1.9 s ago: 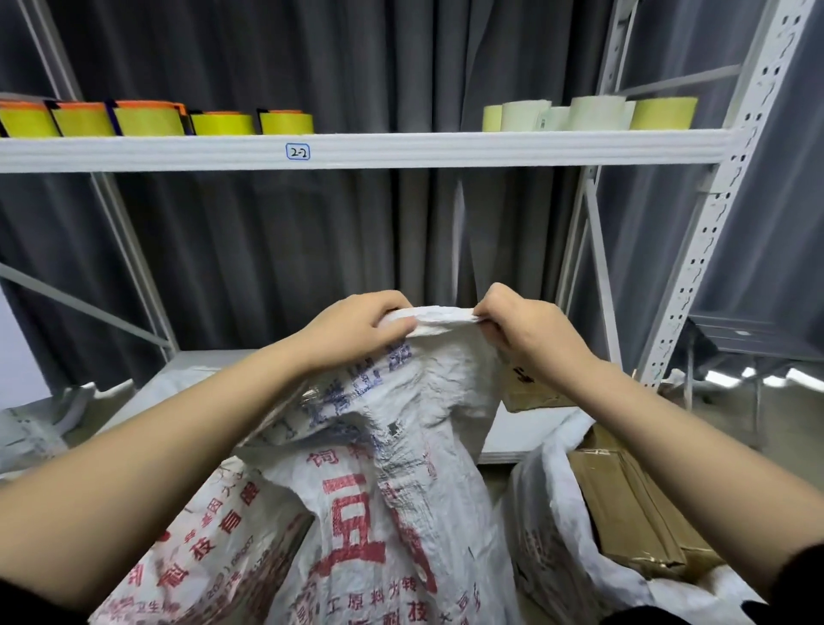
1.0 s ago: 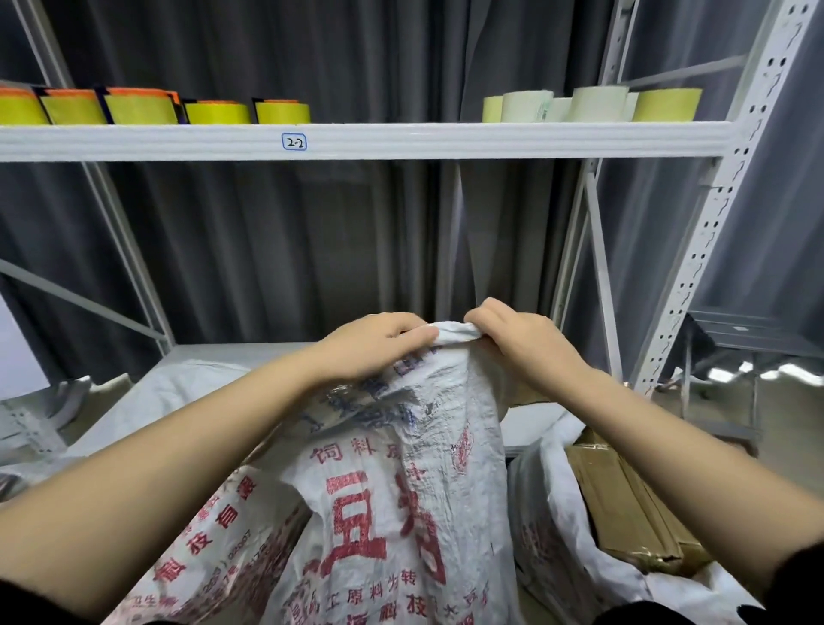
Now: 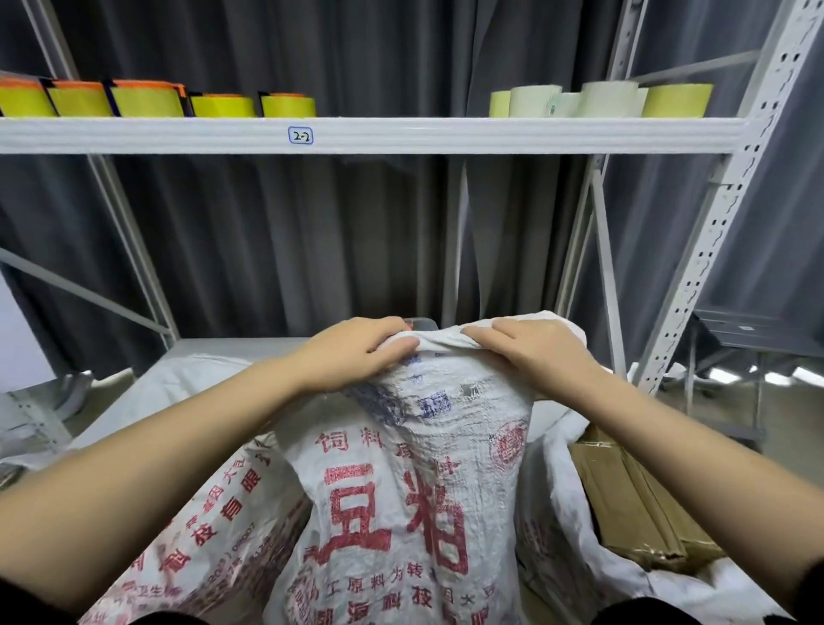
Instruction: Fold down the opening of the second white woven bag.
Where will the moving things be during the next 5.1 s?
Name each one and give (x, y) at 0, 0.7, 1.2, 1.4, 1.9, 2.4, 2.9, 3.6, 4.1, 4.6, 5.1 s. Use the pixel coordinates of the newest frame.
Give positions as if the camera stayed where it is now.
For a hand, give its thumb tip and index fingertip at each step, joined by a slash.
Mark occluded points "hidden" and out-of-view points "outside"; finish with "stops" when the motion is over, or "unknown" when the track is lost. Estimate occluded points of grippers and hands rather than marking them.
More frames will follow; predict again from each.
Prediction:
white woven bag with red lettering: (404, 479) (402, 478) (401, 478) (407, 481) (406, 482) (407, 481) (412, 486) (401, 499) (404, 502) (404, 498) (406, 523)
left hand: (421, 340)/(407, 352) (407, 350)/(407, 354) (425, 345)/(418, 335) (418, 364)/(413, 354) (388, 350)/(389, 348) (333, 339)/(363, 324) (380, 347)/(382, 344) (369, 358)/(353, 345) (341, 350)/(346, 361) (343, 349)/(336, 329) (330, 359)/(327, 335)
right hand: (501, 347)/(466, 327) (450, 348)/(442, 341) (440, 326)/(432, 342) (436, 353)/(450, 366) (435, 341)/(426, 347) (437, 373)/(419, 331) (452, 359)/(427, 333) (413, 370)/(397, 354) (404, 367)/(397, 340) (409, 381)/(408, 374) (336, 444)/(343, 420)

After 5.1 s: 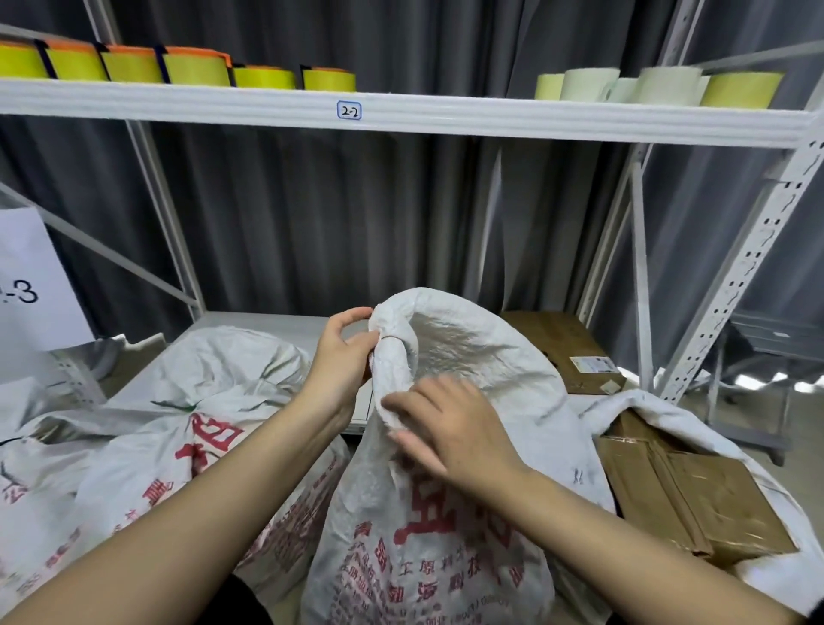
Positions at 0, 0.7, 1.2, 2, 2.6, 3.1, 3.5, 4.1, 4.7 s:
white woven bag with red lettering: (451, 496) (429, 509) (426, 522) (421, 530) (420, 491) (414, 472) (411, 477) (416, 481) (415, 493)
left hand: (378, 334)/(375, 310) (365, 379)/(376, 376) (360, 375)/(352, 385) (359, 378)/(353, 381) (397, 363)/(389, 362) (398, 351)/(386, 356) (398, 341)/(390, 350) (398, 344)/(390, 349) (400, 348)/(396, 355)
right hand: (389, 415)/(392, 393) (388, 345)/(394, 346) (383, 375)/(381, 354) (413, 370)/(409, 373) (414, 364)/(420, 373) (432, 353)/(435, 365) (428, 353)/(433, 345) (429, 371)/(434, 354) (435, 372)/(445, 360)

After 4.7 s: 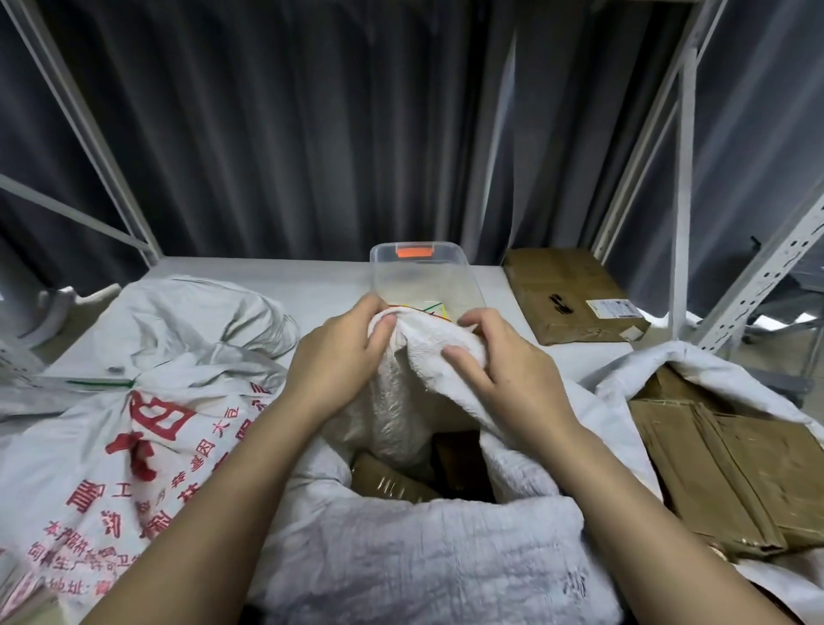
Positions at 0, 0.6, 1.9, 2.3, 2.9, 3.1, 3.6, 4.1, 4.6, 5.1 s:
white woven bag with red lettering: (422, 515) (438, 519) (526, 507) (532, 525) (550, 554) (543, 538) (554, 564) (543, 559) (519, 546) (514, 538)
left hand: (393, 309)/(388, 318) (446, 296)/(425, 306) (575, 262)/(564, 293) (651, 278)/(629, 290) (721, 341)/(751, 320) (721, 307)/(684, 321) (681, 304)/(687, 320) (540, 380)/(580, 297) (606, 378)/(548, 336) (542, 302)/(559, 305)
right hand: (445, 343)/(459, 323) (489, 328)/(500, 309) (626, 322)/(621, 338) (683, 297)/(700, 285) (751, 349)/(758, 329) (765, 356)/(758, 325) (704, 390)/(715, 346) (737, 325)/(748, 294) (737, 337)/(774, 301) (750, 339)/(793, 314)

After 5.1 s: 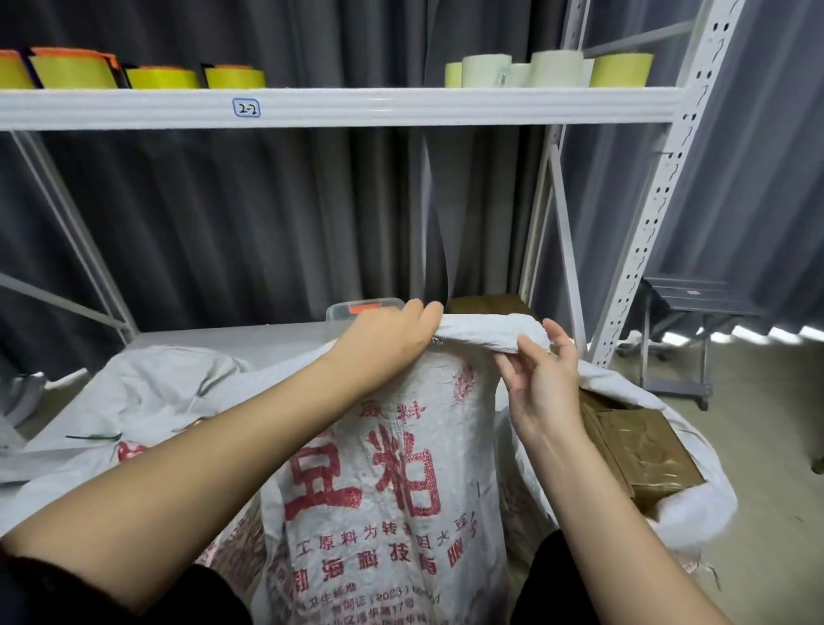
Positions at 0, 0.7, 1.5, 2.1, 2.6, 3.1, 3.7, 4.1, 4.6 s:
white woven bag with red lettering: (393, 474) (389, 476) (387, 498) stops
left hand: (396, 326)/(410, 327) (415, 341)/(415, 330) (415, 376)/(424, 363) (355, 370)/(370, 349) (368, 376)/(372, 367) (346, 387)/(349, 368) (349, 390)/(349, 382) (337, 410)/(340, 390) (308, 395)/(322, 382)
right hand: (519, 336)/(539, 319) (460, 354)/(448, 342) (436, 378)/(428, 366) (469, 371)/(442, 340) (483, 377)/(454, 352) (410, 388)/(410, 373) (411, 387)/(415, 372) (380, 412)/(383, 405) (430, 413)/(407, 392)

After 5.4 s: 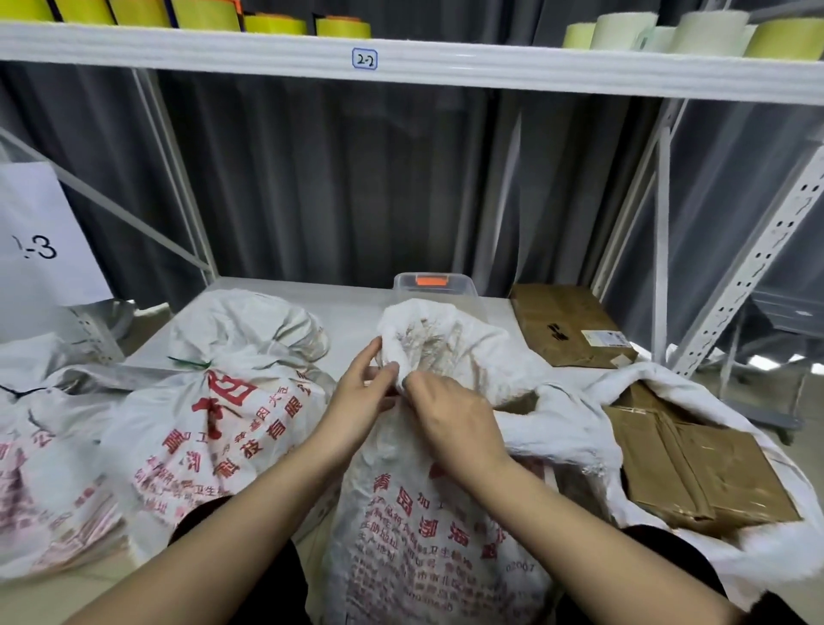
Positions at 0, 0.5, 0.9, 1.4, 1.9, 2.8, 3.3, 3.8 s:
white woven bag with red lettering: (444, 483) (441, 500) (426, 510) (415, 497) (419, 484) (418, 476) (413, 483) (422, 491)
left hand: (394, 366)/(390, 337) (350, 403)/(379, 375) (350, 394)/(345, 383) (337, 384)/(333, 376) (351, 376)/(359, 378) (415, 370)/(402, 353) (402, 354)/(399, 333) (414, 344)/(407, 343)
right hand: (413, 401)/(415, 392) (380, 375)/(372, 358) (356, 362)/(366, 366) (367, 357)/(379, 372) (396, 365)/(397, 367) (407, 349)/(413, 340) (435, 348)/(436, 356) (443, 347)/(445, 348)

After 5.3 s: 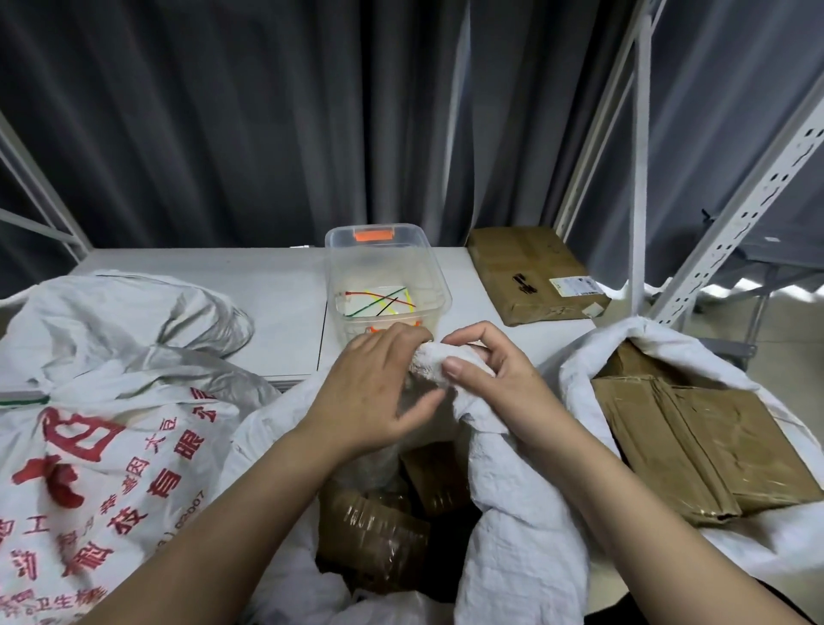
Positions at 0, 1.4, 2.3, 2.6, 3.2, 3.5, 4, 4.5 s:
white woven bag with red lettering: (476, 535) (498, 576) (506, 598) (490, 614) (476, 603) (472, 610) (460, 613) outside
left hand: (439, 379)/(426, 340) (547, 400)/(527, 365) (582, 397)/(573, 393) (607, 500)/(569, 371) (481, 434)/(504, 422) (503, 453)/(496, 416) (445, 445)/(482, 421) (491, 481)/(481, 416)
right hand: (438, 362)/(445, 348) (537, 394)/(533, 378) (585, 436)/(591, 403) (591, 414)/(605, 380) (591, 424)/(615, 374) (592, 423)/(607, 378) (545, 438)/(531, 401) (524, 472)/(521, 417)

